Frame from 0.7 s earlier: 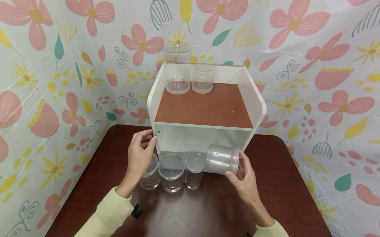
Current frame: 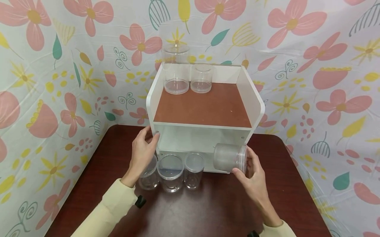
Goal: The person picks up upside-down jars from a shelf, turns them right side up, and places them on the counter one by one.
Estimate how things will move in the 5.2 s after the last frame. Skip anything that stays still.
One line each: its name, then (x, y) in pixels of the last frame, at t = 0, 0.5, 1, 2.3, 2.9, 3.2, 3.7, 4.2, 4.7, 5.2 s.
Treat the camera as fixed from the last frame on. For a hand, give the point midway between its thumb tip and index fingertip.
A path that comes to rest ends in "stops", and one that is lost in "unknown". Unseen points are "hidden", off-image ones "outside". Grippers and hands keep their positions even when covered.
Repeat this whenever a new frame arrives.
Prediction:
small frosted plastic jar: (230, 158) (233, 158) (237, 158) (226, 167) (220, 174) (218, 177) (217, 178) (222, 181) (227, 180) (229, 180)
right hand: (246, 158) (248, 158) (252, 157) (237, 166) (229, 171) (227, 174) (226, 176) (230, 177) (235, 177) (237, 178)

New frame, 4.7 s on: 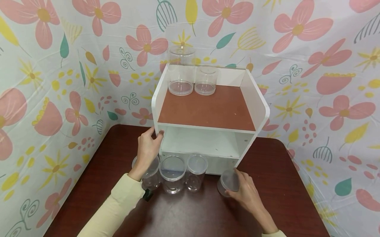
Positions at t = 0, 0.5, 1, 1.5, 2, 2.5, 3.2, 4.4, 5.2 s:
right hand: (237, 180) (239, 180) (240, 181) (249, 171) (261, 150) (257, 121) (236, 83) (210, 76) (209, 72)

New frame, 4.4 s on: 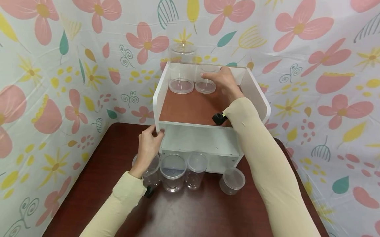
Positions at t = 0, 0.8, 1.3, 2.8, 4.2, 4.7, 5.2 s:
medium clear plastic jar: (207, 79) (207, 79) (211, 78) (226, 98) (246, 130) (250, 142) (253, 151)
right hand: (211, 75) (210, 71) (215, 69) (235, 89) (258, 124) (263, 136) (266, 145)

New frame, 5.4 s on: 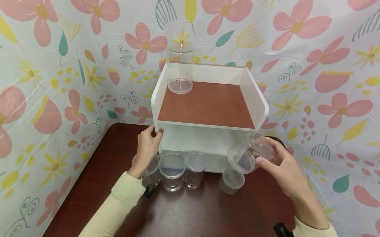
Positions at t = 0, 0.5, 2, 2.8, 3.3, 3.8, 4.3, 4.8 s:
medium clear plastic jar: (251, 154) (246, 159) (235, 171) (230, 169) (224, 166) (218, 164) (216, 164) (210, 161)
left hand: (168, 129) (168, 129) (168, 133) (211, 160) (216, 167) (216, 167) (216, 166) (212, 163)
right hand: (263, 148) (261, 154) (247, 162) (242, 163) (237, 162) (232, 161) (231, 161) (252, 150)

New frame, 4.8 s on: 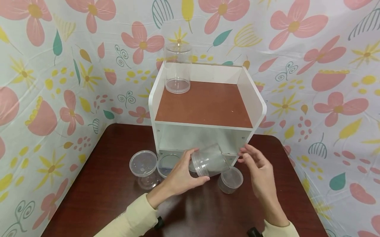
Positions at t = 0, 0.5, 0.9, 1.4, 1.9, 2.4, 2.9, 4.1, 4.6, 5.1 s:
medium clear plastic jar: (208, 161) (210, 161) (211, 161) (213, 161) (217, 162) (221, 165) (222, 170) (217, 174) (218, 176) (216, 178)
left hand: (210, 163) (210, 162) (211, 161) (211, 159) (217, 157) (224, 160) (231, 167) (225, 173) (223, 177) (224, 176)
right hand: (250, 149) (258, 138) (253, 135) (250, 135) stops

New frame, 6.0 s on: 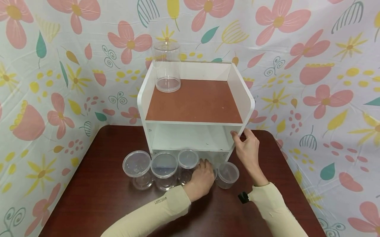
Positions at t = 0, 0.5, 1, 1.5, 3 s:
left hand: (215, 171) (219, 174) (224, 163) (212, 129) (168, 46)

